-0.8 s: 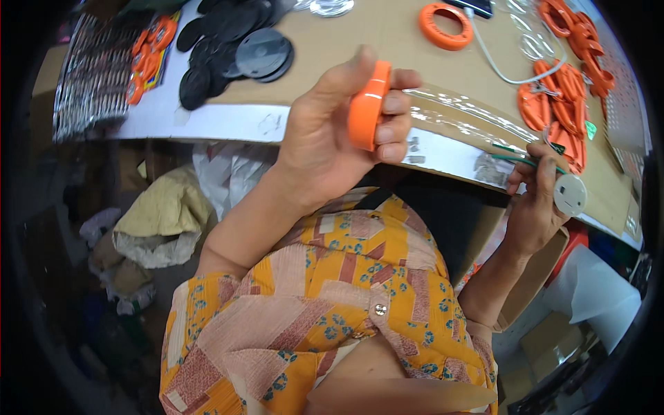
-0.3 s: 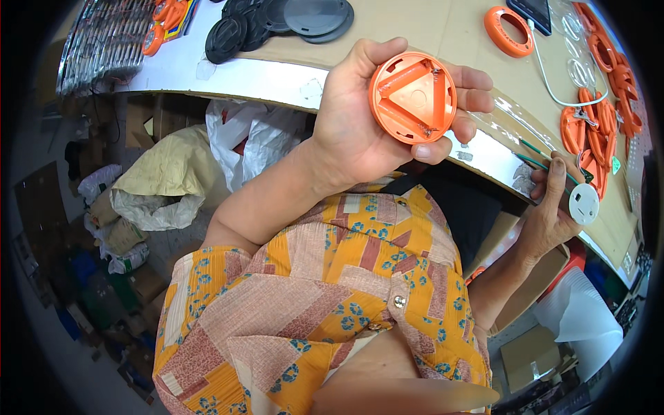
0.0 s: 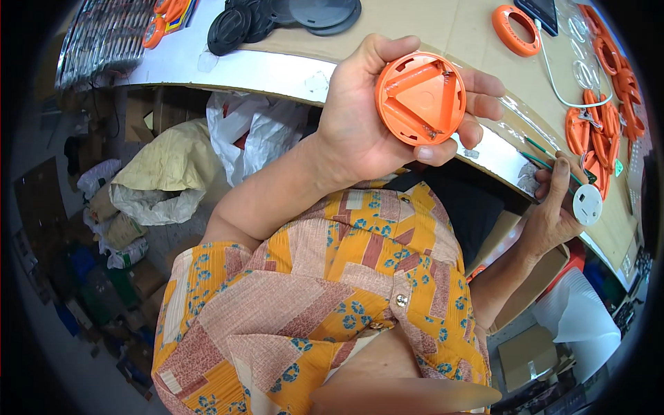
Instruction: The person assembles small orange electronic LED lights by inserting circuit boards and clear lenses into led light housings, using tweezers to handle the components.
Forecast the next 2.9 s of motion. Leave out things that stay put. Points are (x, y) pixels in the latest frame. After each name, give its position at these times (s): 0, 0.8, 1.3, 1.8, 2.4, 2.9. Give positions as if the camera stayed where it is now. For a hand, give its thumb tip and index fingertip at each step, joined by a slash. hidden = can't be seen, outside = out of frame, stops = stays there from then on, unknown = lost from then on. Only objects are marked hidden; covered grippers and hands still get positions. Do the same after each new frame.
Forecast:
round orange LED light housing: (420, 99) (429, 117) (441, 75) (460, 60) stops
white round disc with two green wires: (586, 203) (551, 227) (551, 225) (570, 198) (557, 165) (553, 165)
left hand: (401, 29)/(491, 84) (438, 89)/(444, 80) (433, 87)/(448, 45) (453, 72)/(475, 31) (477, 70)/(498, 35) (470, 74)/(476, 26)
right hand: (565, 158)/(561, 151) (536, 175)/(545, 170) (528, 157)/(531, 156) (519, 120)/(521, 116) (500, 91)/(502, 83) (499, 93)/(501, 87)

